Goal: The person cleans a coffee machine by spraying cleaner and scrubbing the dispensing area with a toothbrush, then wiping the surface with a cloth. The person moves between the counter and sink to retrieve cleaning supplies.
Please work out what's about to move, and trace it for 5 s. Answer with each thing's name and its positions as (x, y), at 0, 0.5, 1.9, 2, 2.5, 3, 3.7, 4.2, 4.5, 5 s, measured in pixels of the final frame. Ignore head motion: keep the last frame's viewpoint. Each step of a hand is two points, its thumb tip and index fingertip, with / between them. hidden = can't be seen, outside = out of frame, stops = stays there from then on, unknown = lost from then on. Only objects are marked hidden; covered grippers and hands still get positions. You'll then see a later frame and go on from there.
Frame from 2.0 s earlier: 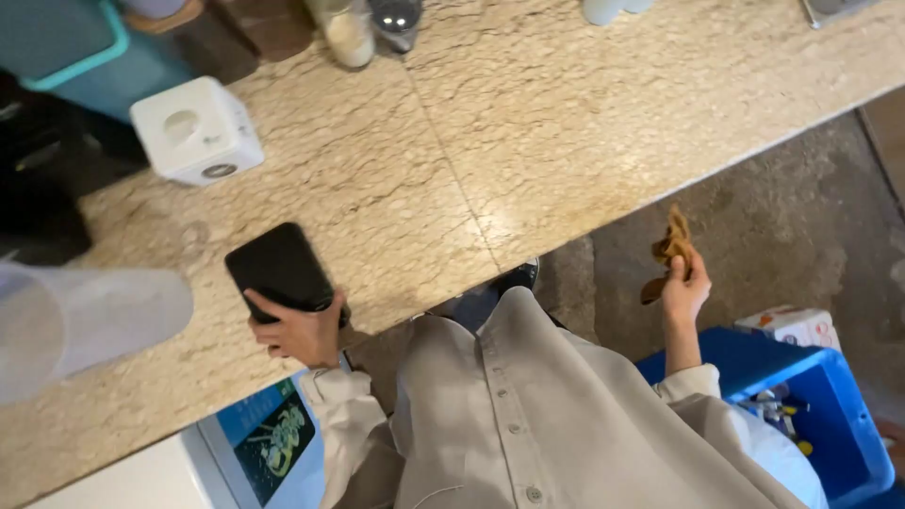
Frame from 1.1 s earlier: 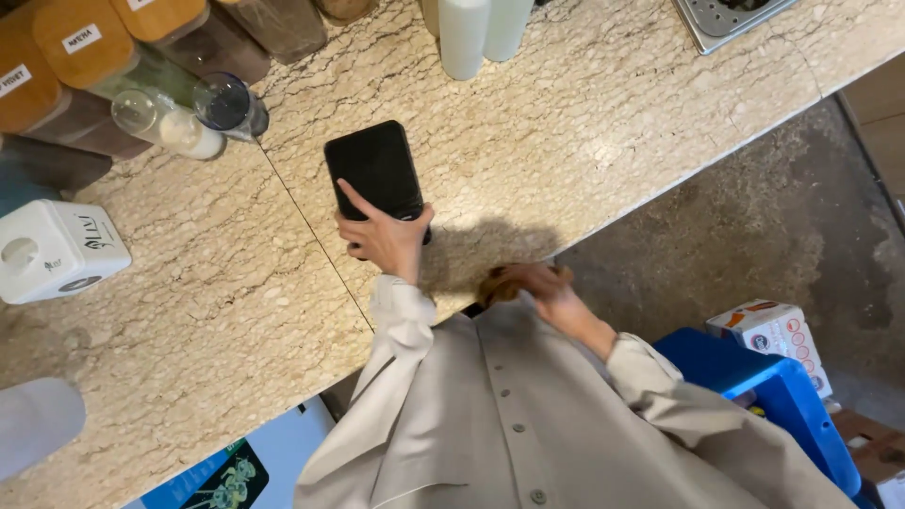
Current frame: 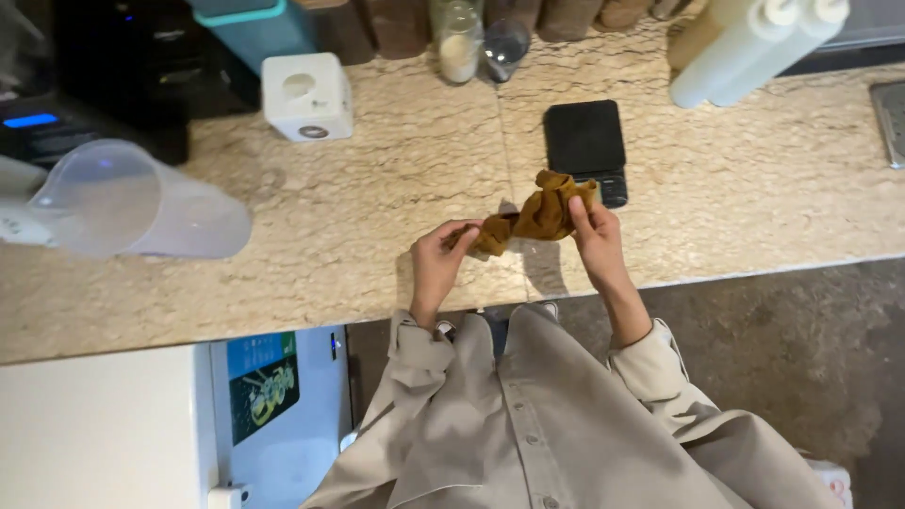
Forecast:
brown cloth: (544, 212) (415, 247) (429, 220) (429, 220) (434, 222) (476, 228) hidden hidden hidden hidden
left hand: (480, 231)/(481, 222) (414, 230)/(408, 218) (412, 243)/(407, 230) (429, 273)/(424, 261) (413, 271)/(412, 266) (607, 314)/(627, 289) (832, 435)/(831, 465) outside outside outside
right hand: (577, 203)/(568, 214) (461, 191)/(463, 210) (477, 224)/(485, 195) (491, 248)/(495, 226) (500, 257)/(494, 253) (635, 300)/(636, 277) (894, 502)/outside outside outside outside

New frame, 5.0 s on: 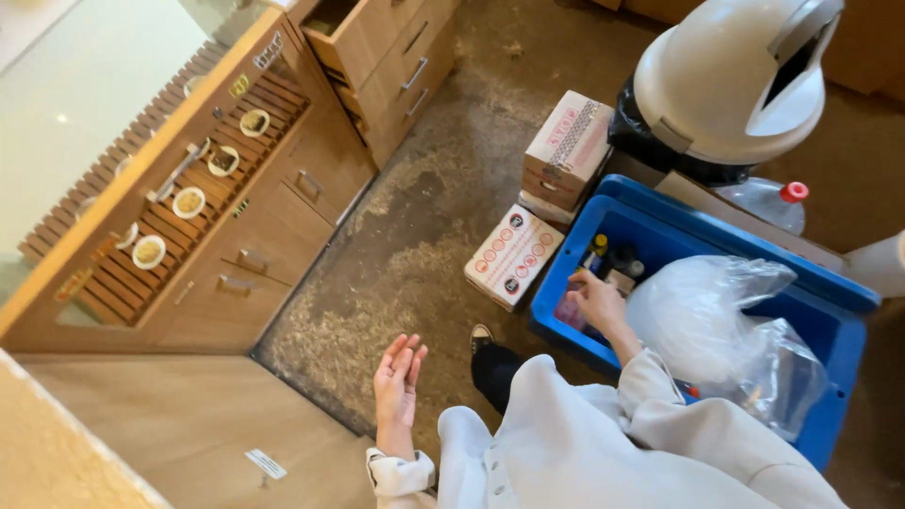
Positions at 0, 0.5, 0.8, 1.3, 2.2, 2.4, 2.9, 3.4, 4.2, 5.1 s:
left hand: (408, 352)/(404, 338) (312, 237)/(323, 239) (301, 165)/(293, 161) (403, 19)/(413, 28) outside outside outside outside outside outside
right hand: (571, 294)/(571, 280) (474, 169)/(477, 186) (467, 138)/(455, 138) (523, 87)/(516, 101) outside outside outside outside outside outside

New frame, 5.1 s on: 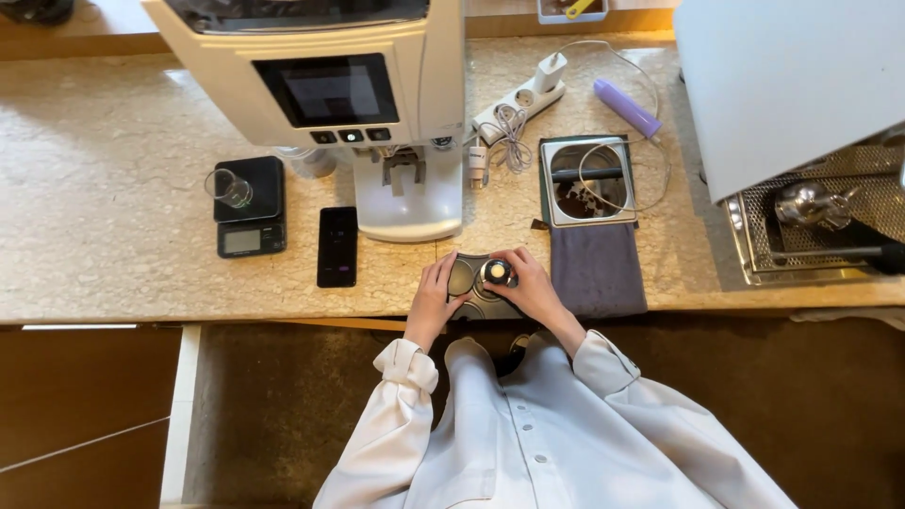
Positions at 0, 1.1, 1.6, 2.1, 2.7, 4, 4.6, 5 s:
left hand: (470, 296)/(456, 250) (385, 180)/(380, 179) (457, 242)/(462, 245) (695, 364)/(686, 379) outside outside outside outside
right hand: (484, 288)/(489, 254) (553, 282)/(551, 254) (593, 306)/(598, 279) (738, 424)/(714, 433) outside outside outside outside

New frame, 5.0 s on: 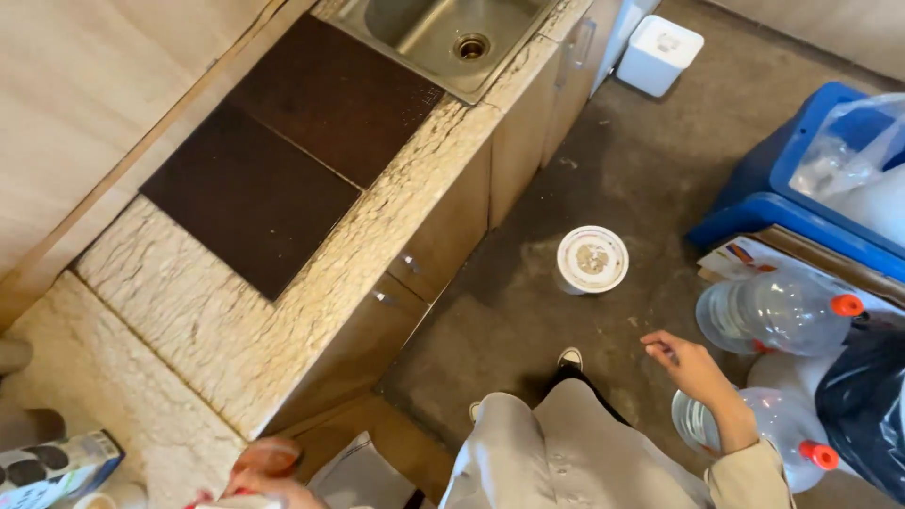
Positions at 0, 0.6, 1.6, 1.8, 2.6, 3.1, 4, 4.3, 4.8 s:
orange spray bottle with white trigger: (259, 469) (506, 253) (503, 68) (514, 76) (535, 26) (574, 21) outside outside outside
green toothbrush: hidden hidden outside outside outside (745, 116) outside outside outside
left hand: (251, 480)/(224, 485) (488, 239)/(481, 229) (497, 81)/(490, 72) (478, 95)/(498, 82) (499, 45)/(516, 40) (570, 35)/(570, 35) (900, 488)/outside outside outside
right hand: (648, 348)/(641, 344) (688, 246)/(680, 243) outside outside outside (731, 161)/(734, 163) outside outside outside

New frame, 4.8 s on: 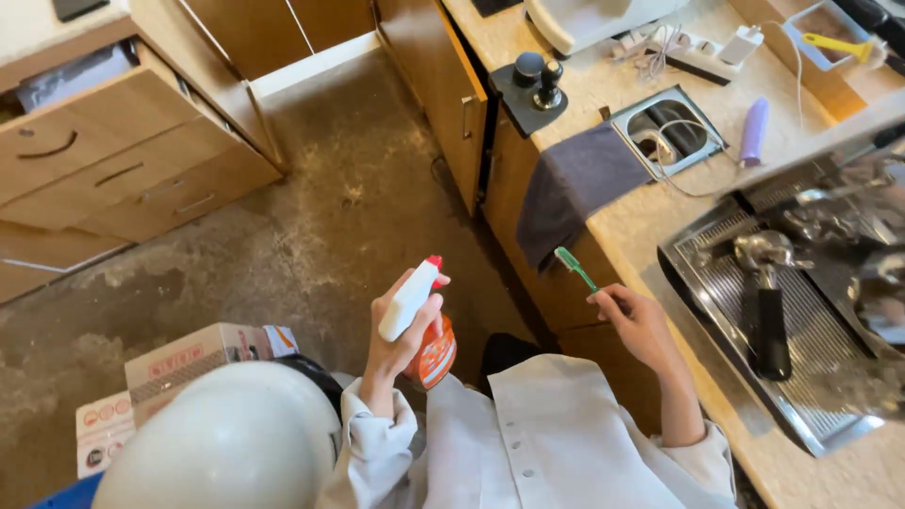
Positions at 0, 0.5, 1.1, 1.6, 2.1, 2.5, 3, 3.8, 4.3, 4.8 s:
orange spray bottle with white trigger: (424, 332) (457, 47) outside outside outside outside outside outside outside outside
green toothbrush: (581, 274) (574, 64) (567, 26) (566, 29) outside outside outside stops
left hand: (438, 300)/(448, 286) (493, 11)/(498, 8) outside outside outside outside outside outside outside outside
right hand: (598, 297)/(591, 304) (585, 98)/(581, 105) (560, 62)/(545, 77) (556, 65)/(547, 72) (579, 4)/(578, 15) (585, 20)/(580, 31) stops

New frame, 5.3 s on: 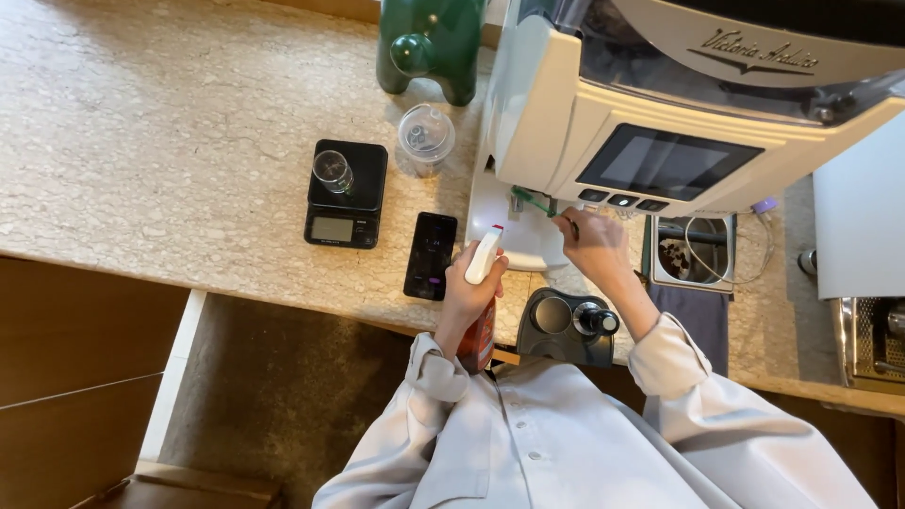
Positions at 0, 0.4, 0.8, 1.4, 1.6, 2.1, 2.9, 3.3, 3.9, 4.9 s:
orange spray bottle with white trigger: (481, 308) (479, 293) (478, 285) (472, 281) stops
green toothbrush: (539, 205) (537, 215) (548, 217) (542, 215) (542, 217) (557, 223) (540, 222) (548, 220) hidden hidden
left hand: (505, 263)/(502, 259) (500, 243)/(498, 239) (494, 239)/(494, 234) (495, 238)/(494, 234) (493, 239)/(493, 237) (499, 235)/(497, 237) (496, 233)/(494, 234) (496, 238)/(494, 237) (504, 239)/(502, 238) (502, 242)/(501, 242)

